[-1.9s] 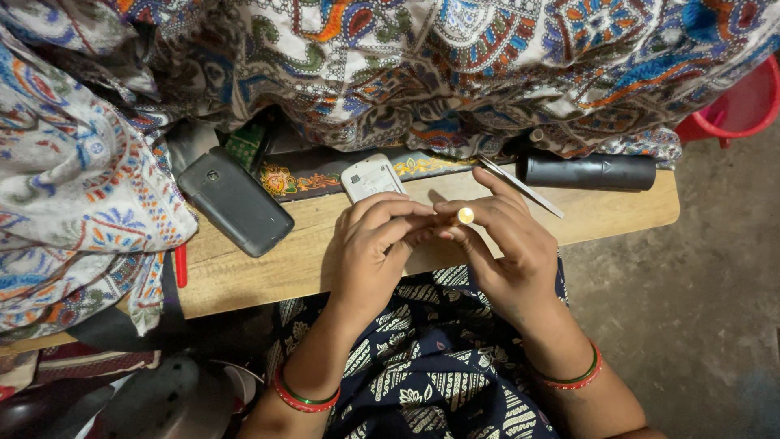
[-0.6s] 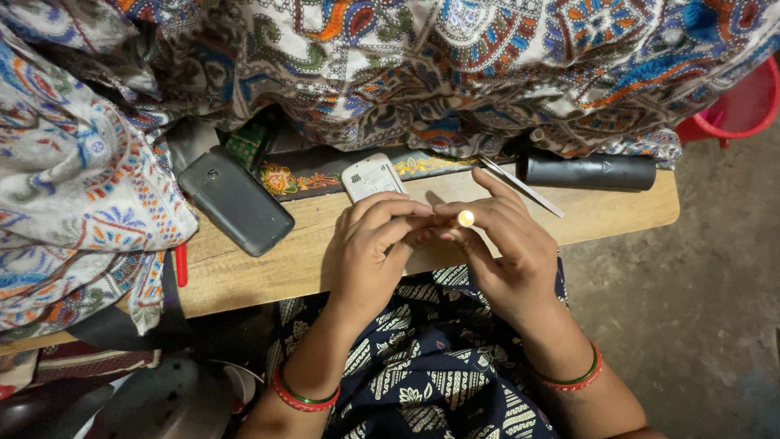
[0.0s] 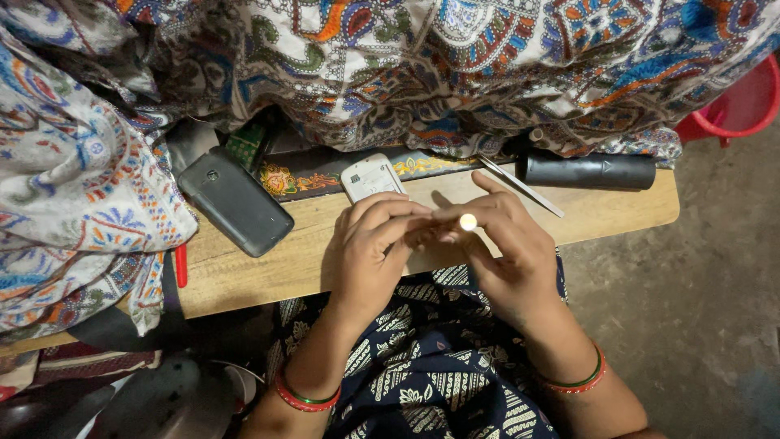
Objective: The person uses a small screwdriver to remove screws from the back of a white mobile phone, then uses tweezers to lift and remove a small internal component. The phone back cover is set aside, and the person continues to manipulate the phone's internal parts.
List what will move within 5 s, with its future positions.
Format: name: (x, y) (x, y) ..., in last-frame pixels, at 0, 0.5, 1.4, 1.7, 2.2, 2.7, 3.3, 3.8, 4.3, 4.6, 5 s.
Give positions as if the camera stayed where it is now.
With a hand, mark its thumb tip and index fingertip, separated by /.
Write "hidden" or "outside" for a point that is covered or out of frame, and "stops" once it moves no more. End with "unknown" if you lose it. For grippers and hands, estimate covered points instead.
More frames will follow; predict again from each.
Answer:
small gold screwdriver: (455, 226) (454, 223) (451, 220) (452, 221) (450, 222) (454, 221) (450, 223) (495, 224) (497, 224) (489, 220) (478, 224)
left hand: (418, 235)/(427, 221) (420, 235)/(426, 220) (423, 234)/(428, 221) (418, 235)/(425, 221) (416, 240)/(423, 226) (422, 234)/(427, 221) (420, 235)/(422, 223) (419, 272)/(379, 176) (427, 239)/(364, 161) (423, 235)/(359, 159) (424, 232)/(360, 157)
right hand: (453, 229)/(443, 209) (441, 231)/(439, 207) (444, 224)/(439, 197) (445, 224)/(439, 200) (448, 233)/(440, 192) (449, 226)/(443, 197) (448, 227)/(436, 195) (504, 223)/(515, 212) (506, 227)/(519, 213) (497, 223)/(514, 215) (483, 225)/(500, 217)

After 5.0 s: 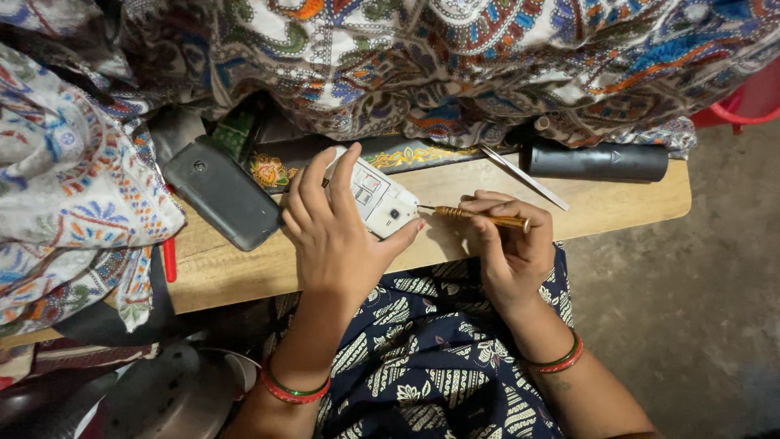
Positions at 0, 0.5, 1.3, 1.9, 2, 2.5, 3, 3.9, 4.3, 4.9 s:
small gold screwdriver: (475, 216) (470, 217) (460, 231) (455, 226) (455, 226) (459, 224) (470, 216) (486, 193) stops
small white plastic piece: (407, 200) (407, 200) (399, 202) (398, 201) (397, 201) (398, 202) (401, 201) (358, 206) (337, 198) (249, 203)
left hand: (419, 224)/(350, 146) (417, 225)/(350, 147) (410, 227)/(348, 151) (410, 228)/(348, 151) (409, 226)/(349, 151) (412, 230)/(353, 155) (418, 229)/(377, 168) (356, 208)/(355, 187) (335, 201)/(338, 174) (249, 217)/(225, 185)
right hand: (481, 217)/(499, 209) (473, 215)/(493, 207) (460, 229)/(476, 232) (462, 222)/(471, 224) (458, 223)/(473, 223) (466, 219)/(481, 224) (475, 216)/(494, 213) (494, 199)/(510, 187) stops

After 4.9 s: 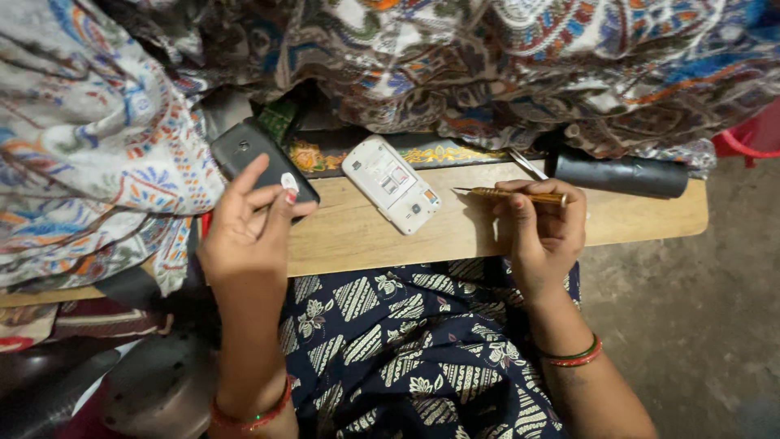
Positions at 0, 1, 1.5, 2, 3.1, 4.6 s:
small gold screwdriver: (512, 195) (510, 194) (512, 198) (506, 210) (483, 223) (479, 221)
small white plastic piece: (289, 183) (271, 186) stops
left hand: (287, 197)/(266, 164) (254, 187)/(252, 171) (397, 231)/(372, 172) (418, 224)/(402, 204) (411, 218)/(407, 209) (409, 215)/(405, 208)
right hand: (519, 197)/(534, 189) (518, 197)/(535, 188) (521, 200)/(534, 191) (517, 214)/(531, 201) (483, 221)/(496, 209) (480, 219)/(491, 207)

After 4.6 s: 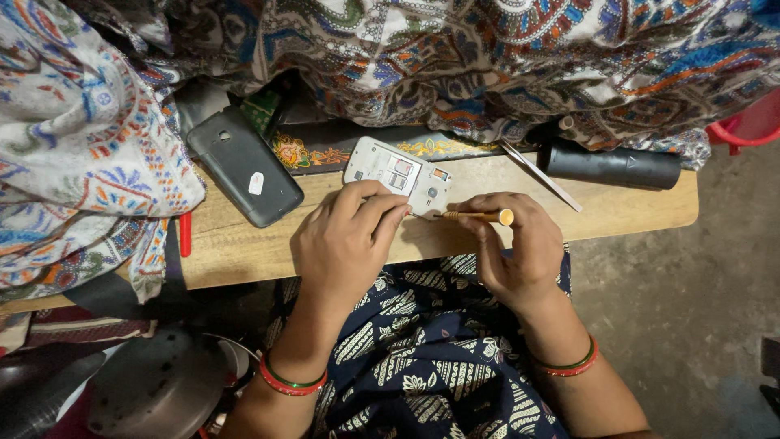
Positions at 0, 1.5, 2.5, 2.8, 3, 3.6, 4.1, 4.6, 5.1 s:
small gold screwdriver: (474, 216) (456, 214) (448, 205) (435, 204) (436, 206) (452, 206) (449, 199) (446, 203) (446, 206)
left hand: (403, 209)/(398, 202) (397, 212)/(398, 200) (436, 218)/(435, 205) (436, 210)/(436, 195) (438, 214)/(430, 193) (439, 214)/(439, 199) (421, 211)/(432, 182) (443, 211)/(426, 194) (437, 209)/(429, 189)
right hand: (474, 214)/(486, 201) (447, 236)/(473, 210) (470, 210)/(460, 204) (447, 217)/(448, 200) (452, 220)/(445, 204) (464, 213)/(452, 194) (457, 206)/(454, 180) (436, 218)/(450, 193) (437, 226)/(435, 197)

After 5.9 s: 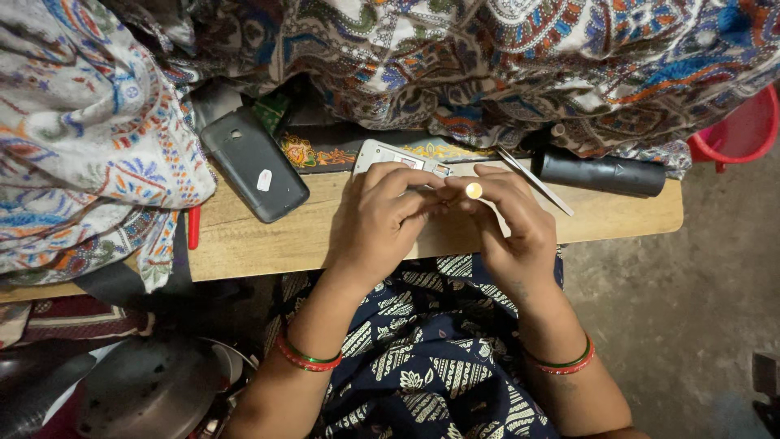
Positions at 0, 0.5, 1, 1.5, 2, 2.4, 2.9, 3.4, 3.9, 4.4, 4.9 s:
left hand: (429, 214)/(438, 204) (430, 210)/(442, 197) (431, 207)/(438, 191) (426, 213)/(438, 191) (433, 211)/(433, 189) (434, 209)/(435, 197) (431, 205)/(441, 186) (433, 205)/(439, 192) (435, 206)/(440, 193) (433, 211)/(434, 200) (433, 209)/(441, 195)
right hand: (469, 202)/(462, 180) (464, 199)/(463, 175) (460, 194)/(467, 181) (460, 196)/(464, 182) (448, 207)/(465, 182) (466, 200)/(463, 176) stops

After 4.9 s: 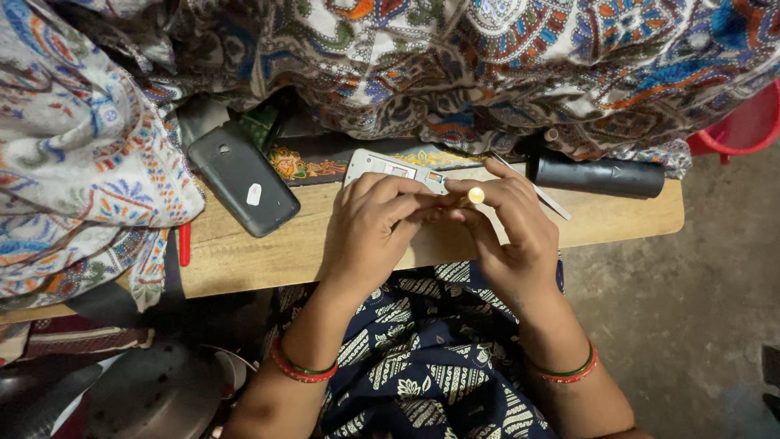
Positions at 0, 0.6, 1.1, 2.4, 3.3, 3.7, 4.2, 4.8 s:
small gold screwdriver: (461, 204) (464, 208) (463, 208) (466, 206) (472, 199) stops
left hand: (426, 217)/(433, 203) (425, 215)/(432, 200) (431, 219)/(436, 201) (435, 219)/(438, 199) (426, 220)/(439, 202) (421, 207)/(451, 172) (414, 209)/(448, 175) (418, 211)/(447, 178)
right hand: (457, 207)/(462, 190) (454, 209)/(455, 194) (474, 219)/(458, 190) (457, 215)/(463, 194) (459, 215)/(468, 188) (467, 213)/(470, 193) stops

